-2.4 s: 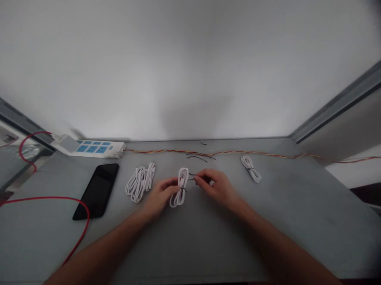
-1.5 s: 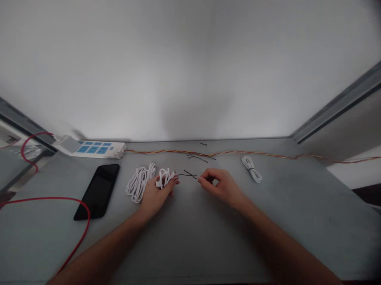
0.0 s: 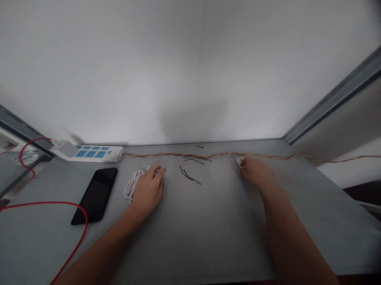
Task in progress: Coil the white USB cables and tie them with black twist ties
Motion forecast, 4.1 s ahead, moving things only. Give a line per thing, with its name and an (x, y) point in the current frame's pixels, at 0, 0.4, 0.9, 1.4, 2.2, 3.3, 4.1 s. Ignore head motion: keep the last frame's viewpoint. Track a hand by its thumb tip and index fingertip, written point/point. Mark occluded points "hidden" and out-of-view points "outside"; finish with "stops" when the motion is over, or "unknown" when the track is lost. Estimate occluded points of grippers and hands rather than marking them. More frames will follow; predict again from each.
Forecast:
white USB cable: (152, 172) (150, 179) stops
white USB cable: (241, 163) (205, 168) (179, 189) (179, 189) (166, 191) (168, 190) (177, 192)
black twist tie: hidden (205, 165) (183, 185) (183, 187) (185, 183) (195, 165) (196, 164)
left hand: (161, 179)/(165, 171) (174, 184)/(177, 176) (182, 187)/(185, 184) (181, 187)/(185, 183) (175, 187)/(179, 185) (175, 181)/(177, 180) (176, 181)/(183, 173)
right hand: (246, 168)/(242, 167) (206, 167)/(206, 167) (188, 183)/(187, 186) (187, 187)/(187, 192) (193, 185)/(193, 188) (206, 166)/(205, 165) (183, 197)/(182, 195)

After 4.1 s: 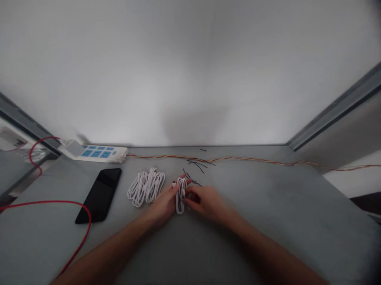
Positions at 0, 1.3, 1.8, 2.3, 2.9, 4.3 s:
white USB cable: (180, 195) (192, 189) (191, 191) (186, 186) stops
left hand: (180, 183)/(187, 176) (164, 173)/(168, 173) (161, 169)/(169, 170) (164, 177)/(164, 173) (169, 186)/(172, 183) (174, 193)/(177, 190)
right hand: (185, 200)/(184, 198) (235, 159)/(231, 164) (228, 161)/(224, 165) (213, 180)/(210, 178) (205, 189)/(203, 187) (200, 191)/(197, 190)

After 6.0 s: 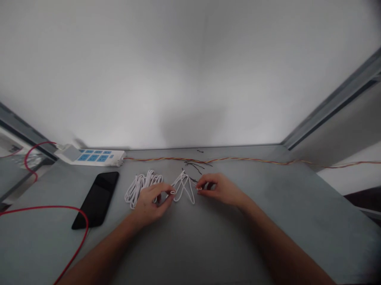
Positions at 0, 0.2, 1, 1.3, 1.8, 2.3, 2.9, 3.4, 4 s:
white USB cable: (183, 187) (183, 187) (183, 186) (184, 187) (183, 186) (182, 191) (179, 185) (179, 179) (176, 177)
left hand: (171, 195)/(174, 192) (171, 195)/(174, 192) (171, 196)/(173, 192) (171, 195)/(174, 192) (170, 188)/(171, 186) (173, 198)/(169, 195) (174, 190)/(164, 191) (178, 190)/(162, 188) (178, 188)/(164, 185)
right hand: (198, 192)/(197, 191) (198, 192)/(197, 190) (198, 192)/(197, 190) (199, 192)/(197, 190) (196, 186)/(197, 190) (191, 205)/(195, 190) (185, 204)/(192, 191) (185, 193)/(199, 185) (185, 190)/(200, 185)

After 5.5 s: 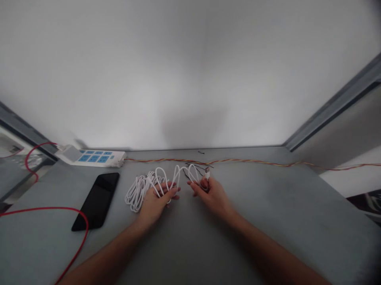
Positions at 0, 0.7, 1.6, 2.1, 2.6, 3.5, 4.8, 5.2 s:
white USB cable: (177, 179) (180, 185) (179, 185) (180, 185) (180, 183) (177, 181) (183, 185) (180, 185)
left hand: (178, 187)/(175, 184) (181, 194)/(183, 192) (180, 194)/(177, 190) (185, 194)/(186, 189) (181, 191)/(179, 191) (178, 187)/(174, 189) (180, 195)/(183, 186) (180, 194)/(182, 188)
right hand: (192, 182)/(204, 188) (192, 181)/(206, 184) (184, 194)/(199, 193) (186, 189)/(202, 190) (189, 186)/(204, 187) (192, 185)/(207, 185) (196, 178)/(210, 179) (191, 184)/(204, 184)

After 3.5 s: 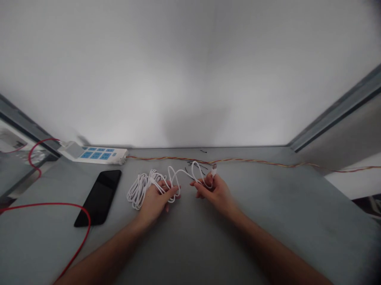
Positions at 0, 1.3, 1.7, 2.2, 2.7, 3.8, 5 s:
white USB cable: (179, 179) (185, 183) (182, 183) (179, 195) (180, 202) (189, 197) (177, 186)
left hand: (180, 186)/(175, 188) (182, 193)/(185, 185) (182, 192)/(184, 186) (186, 198)/(185, 184) (193, 215)/(192, 195) (187, 205)/(192, 196) (180, 191)/(182, 190)
right hand: (195, 183)/(209, 184) (198, 176)/(212, 178) (193, 182)/(207, 183) (189, 189)/(187, 198) (183, 203)/(179, 210) (186, 191)/(189, 193) (204, 179)/(204, 181)

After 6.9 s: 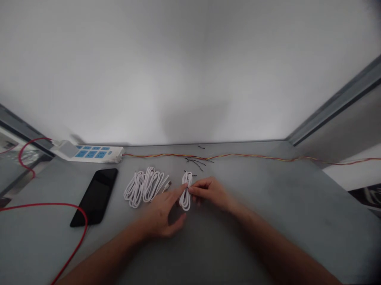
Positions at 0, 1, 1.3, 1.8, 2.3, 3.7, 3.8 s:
white USB cable: (157, 184) (157, 184) (158, 178) (177, 192) (176, 194) (183, 188) (182, 187)
white USB cable: (186, 190) (183, 190) (195, 177) (207, 176) (219, 176) stops
black twist tie: (188, 188) (186, 195) (198, 183) (209, 179) (220, 175) stops
left hand: (181, 211)/(187, 183) (183, 196)/(186, 195) (174, 191)/(175, 182) (172, 190)/(178, 178) (174, 189)/(176, 186) (180, 188)/(180, 177) (180, 188)/(175, 172)
right hand: (187, 190)/(189, 197) (188, 195)/(190, 203) (202, 183)/(205, 190) (201, 177)/(205, 176) (187, 202)/(185, 200) (191, 182)/(189, 183) (191, 182)/(189, 184)

